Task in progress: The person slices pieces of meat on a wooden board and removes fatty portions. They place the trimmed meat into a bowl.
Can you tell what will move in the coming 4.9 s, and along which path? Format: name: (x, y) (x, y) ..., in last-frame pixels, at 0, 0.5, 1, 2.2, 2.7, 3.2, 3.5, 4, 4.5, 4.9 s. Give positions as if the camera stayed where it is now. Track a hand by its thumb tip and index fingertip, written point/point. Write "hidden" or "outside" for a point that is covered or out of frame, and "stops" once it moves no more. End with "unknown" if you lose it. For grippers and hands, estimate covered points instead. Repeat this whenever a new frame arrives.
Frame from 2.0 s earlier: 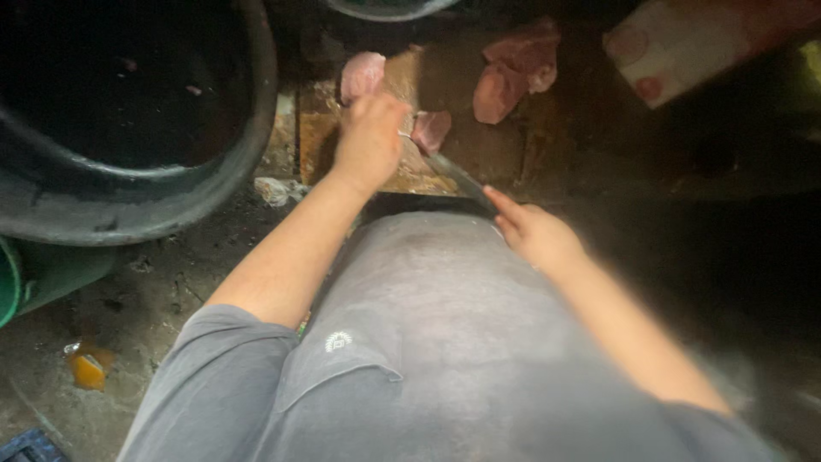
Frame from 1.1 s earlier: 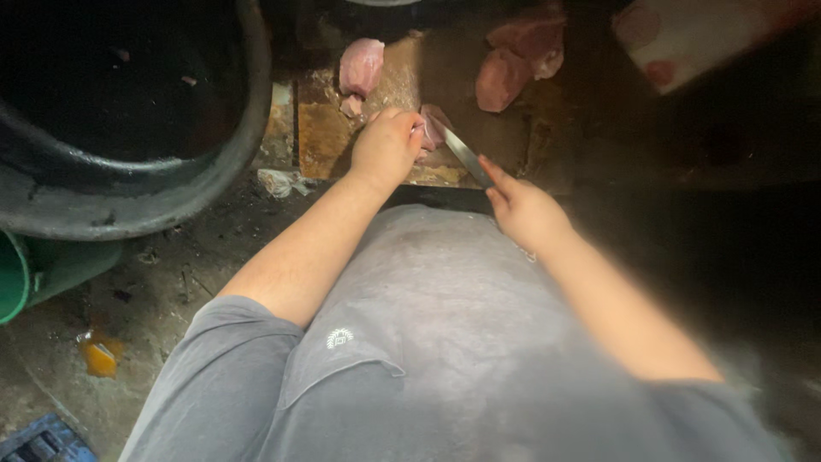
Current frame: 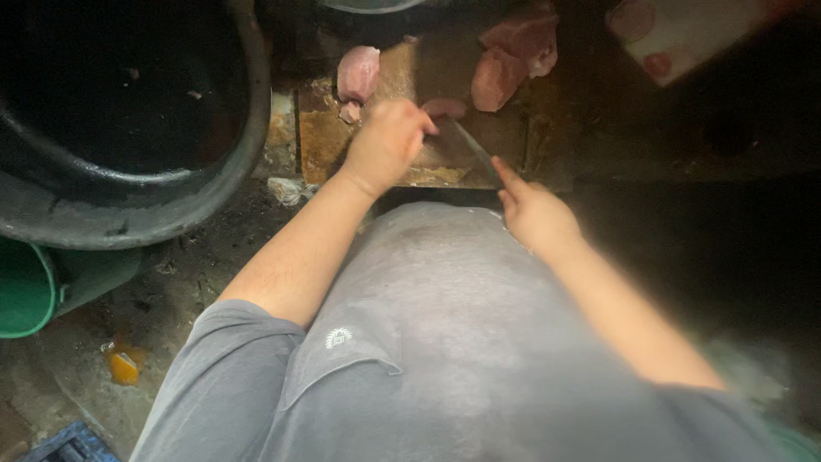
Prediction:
knife with blue handle: (480, 154) (461, 165) (423, 129) (508, 179) (506, 174) (523, 172) (524, 163) (483, 147) (441, 152) (413, 126)
small dark pink meat piece: (444, 108) (444, 108) (444, 108) (444, 108) (444, 108) (444, 108) (448, 108) (408, 120) stops
small fatty meat offcut: hidden (421, 136) (419, 136) (401, 105) (397, 105) hidden hidden hidden hidden hidden
left hand: (421, 136)/(428, 131) (417, 146)/(413, 141) (416, 145)/(414, 139) (393, 113)/(397, 106) (399, 100)/(408, 95) unknown
right hand: (500, 196)/(496, 156) (491, 205)/(481, 167) (450, 165)/(437, 127) (526, 221)/(526, 184) (527, 220)/(528, 183) (535, 209)/(547, 171) (536, 204)/(542, 167) (506, 190)/(503, 153) (466, 181)/(456, 147) (440, 153)/(429, 122)

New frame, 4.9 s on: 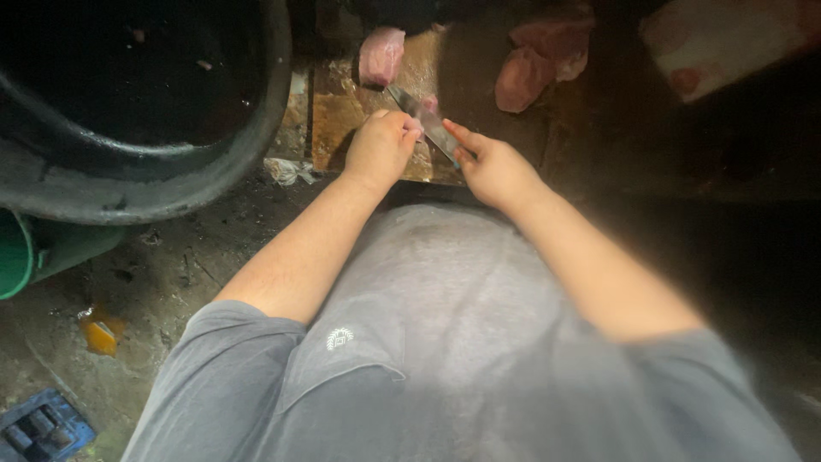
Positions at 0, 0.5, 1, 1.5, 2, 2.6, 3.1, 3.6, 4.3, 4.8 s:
knife with blue handle: (434, 128) (474, 152) (441, 127) (475, 152) (449, 124) (507, 187) (528, 191) (534, 189) (527, 174) (525, 164)
small dark pink meat piece: (423, 115) (432, 113) (430, 113) (430, 115) (429, 117) (447, 122) (442, 81) hidden hidden hidden
pink meat chunk with white fat: (381, 56) (381, 56) (381, 56) (381, 56) (381, 56) (381, 56) (381, 56) (381, 56) (416, 93) (444, 122)
left hand: (416, 131)/(413, 129) (422, 128)/(418, 122) (425, 130)/(420, 127) (427, 127)/(424, 120) (431, 130)/(426, 125) (445, 135)/(446, 112) (444, 88)/(447, 79) unknown
right hand: (458, 158)/(449, 125) (499, 193)/(492, 156) (465, 156)/(455, 122) (501, 193)/(493, 156) (470, 153)/(463, 119) (532, 228)/(527, 194) (547, 234)/(547, 199) (547, 230)/(555, 196) (543, 223)/(547, 198) (537, 210)/(543, 190)

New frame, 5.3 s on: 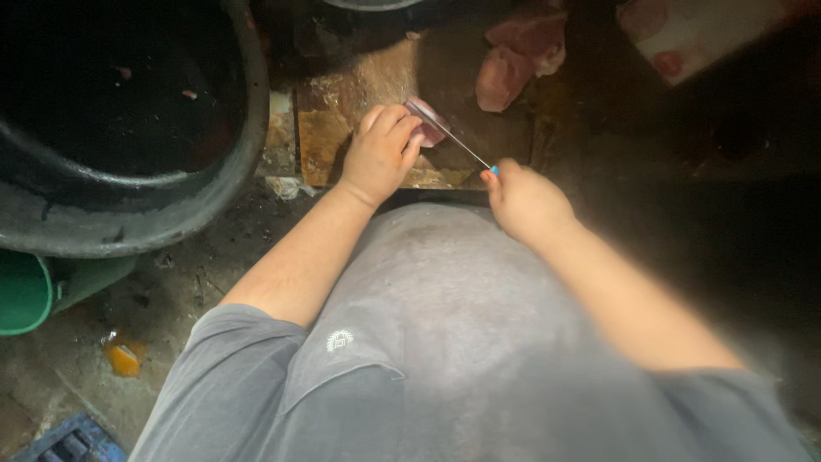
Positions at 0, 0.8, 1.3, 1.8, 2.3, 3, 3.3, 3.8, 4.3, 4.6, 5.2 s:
knife with blue handle: (457, 140) (453, 136) (452, 135) (482, 181) (528, 186) (475, 155) (457, 155) (431, 136) (489, 164) (473, 163) (435, 138)
pink meat chunk with white fat: (426, 123) (424, 119) (423, 117) (363, 80) (348, 79) stops
thin pink meat slice: hidden hidden hidden (439, 134) (451, 141) (428, 118) (426, 112) (429, 110) (441, 130) (443, 134) (438, 129)
left hand: (420, 140)/(418, 121) (417, 137)/(417, 117) (416, 134)/(414, 116) (393, 114)/(401, 92) (435, 144)/(445, 127) (409, 131)/(407, 123) (415, 134)/(412, 133) (414, 132)/(409, 130) (430, 140)/(437, 121) (425, 149)/(416, 137) (427, 146)/(421, 141)
right hand: (486, 172)/(503, 181) (474, 169)/(493, 173) (474, 172)/(490, 175) (513, 214)/(531, 220) (542, 220)/(558, 209) (506, 201)/(499, 163) (483, 192)/(474, 154) (450, 163)/(440, 130) (515, 209)/(512, 170) (504, 206)/(495, 170) (465, 174)/(452, 139)

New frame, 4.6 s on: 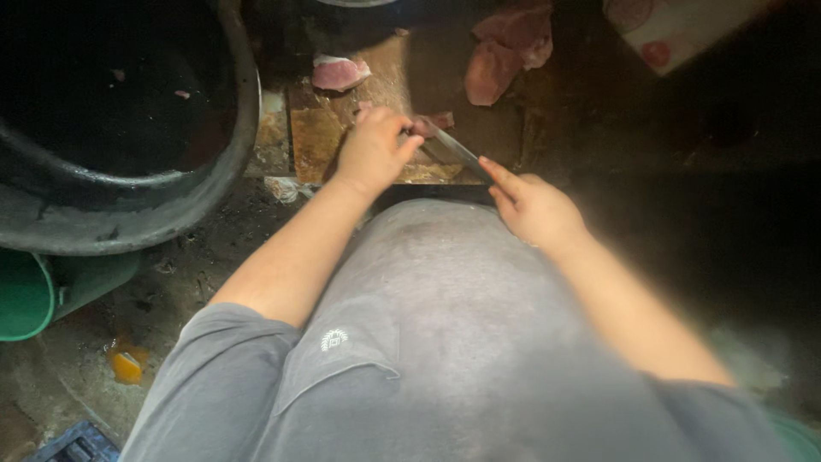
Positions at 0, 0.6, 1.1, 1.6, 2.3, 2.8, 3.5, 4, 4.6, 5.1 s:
knife with blue handle: (462, 153) (424, 128) (466, 174) (472, 162) (418, 120) (470, 166) (470, 160) (476, 180) (510, 180) (515, 180)
thin pink meat slice: (432, 124) (427, 119) (429, 121) (426, 127) (425, 130) (436, 137) (437, 133) (441, 141) (441, 141) (411, 82)
left hand: (415, 140)/(406, 128) (417, 137)/(411, 132) (402, 131)/(409, 103) (416, 134)/(416, 124) (418, 139)/(414, 135) (415, 141)/(417, 121) (434, 149)/(427, 136) (405, 124)/(407, 108) (439, 164)/(428, 122) (410, 93)/(418, 88)
right hand: (494, 195)/(484, 159) (455, 164)/(441, 129) (507, 216)/(496, 181) (500, 206)/(494, 167) (447, 161)/(439, 125) (501, 211)/(494, 171) (495, 201)/(487, 160) (509, 219)/(499, 182) (533, 228)/(534, 191) (536, 229)/(540, 191)

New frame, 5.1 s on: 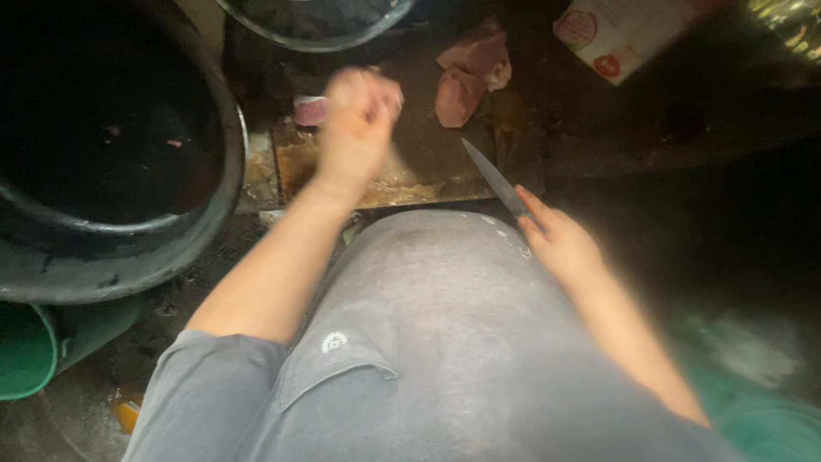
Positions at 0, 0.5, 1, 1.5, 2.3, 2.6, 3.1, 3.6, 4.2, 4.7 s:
knife with blue handle: (495, 180) (488, 174) (468, 176) (484, 171) (428, 150) (387, 130) (413, 133) (402, 106) (405, 118) (438, 147)
pink meat chunk with white fat: (312, 110) (312, 110) (336, 109) (410, 144) (396, 137) (397, 137) (419, 144) (414, 127) (424, 144) (420, 142)
left hand: (387, 104)/(393, 99) outside (340, 119)/(338, 99) (399, 157)/(411, 127) (386, 153)/(388, 139) (386, 155)/(388, 140) (400, 156)/(398, 140) (404, 138)/(402, 119) (419, 158)/(422, 141) (413, 156)/(419, 141)
right hand: (520, 223)/(519, 187) (515, 214)/(513, 179) (500, 212)/(495, 178) (505, 209)/(505, 184) (453, 178)/(477, 176) (421, 160)/(438, 160) (448, 165)/(463, 164) (429, 145)/(445, 143) (432, 155)/(450, 154) (455, 178)/(473, 177)

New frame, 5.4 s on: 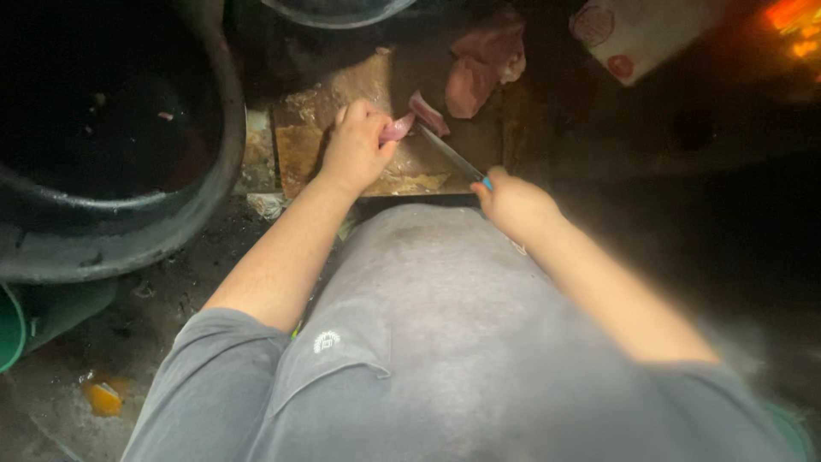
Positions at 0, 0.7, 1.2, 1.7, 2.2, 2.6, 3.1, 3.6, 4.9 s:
knife with blue handle: (457, 158) (462, 138) (424, 147) (407, 143) (425, 160) (420, 147) (398, 134) (436, 155) (444, 173)
pink meat chunk with white fat: (398, 128) (388, 117) (388, 117) (386, 117) (387, 111) (385, 118) (386, 118) (390, 119) (369, 114)
fat-edged meat strip: (428, 113) (431, 85) stops
left hand: (391, 141)/(388, 128) (373, 142)/(389, 121) (379, 133)/(375, 127) (378, 131)/(374, 133) (350, 126)/(354, 108) (381, 130)/(376, 125) (383, 130)/(377, 128) (371, 123)/(374, 111) (358, 114)/(366, 109)
right hand: (475, 188)/(497, 188) (475, 167)/(487, 152) (455, 183)/(444, 150) (427, 162)/(413, 132) (465, 197)/(450, 164) (454, 182)/(441, 148) (413, 152)/(402, 121) (471, 196)/(459, 159) (477, 216)/(467, 178)

